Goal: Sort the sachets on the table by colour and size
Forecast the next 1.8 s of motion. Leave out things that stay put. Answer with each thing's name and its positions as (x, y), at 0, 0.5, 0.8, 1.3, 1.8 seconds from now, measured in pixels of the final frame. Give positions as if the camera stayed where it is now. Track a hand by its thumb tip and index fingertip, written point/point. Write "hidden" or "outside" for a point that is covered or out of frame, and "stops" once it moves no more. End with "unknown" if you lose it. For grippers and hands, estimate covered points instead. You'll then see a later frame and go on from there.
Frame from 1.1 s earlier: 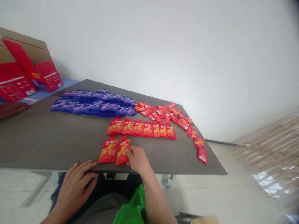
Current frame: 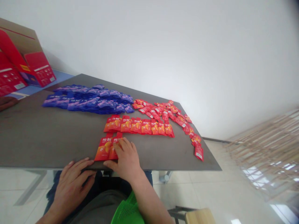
red-orange sachet: (199, 152) (196, 150) (195, 148) (147, 152) (126, 145)
right hand: (105, 161)/(114, 144) (187, 144)/(193, 146) (193, 154)/(196, 156) (148, 152)/(150, 155) (127, 145)/(134, 148)

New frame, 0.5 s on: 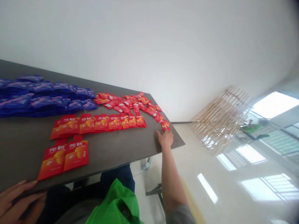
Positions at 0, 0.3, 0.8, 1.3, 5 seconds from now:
red-orange sachet: (165, 134) (164, 133) (113, 150) (87, 149) (85, 151)
red-orange sachet: (165, 125) (165, 125) (165, 125) (165, 125) (100, 144)
right hand: (157, 131)/(163, 132) (163, 138)/(166, 140) (116, 150)/(120, 151) (90, 149)/(101, 150) (98, 147)/(106, 146)

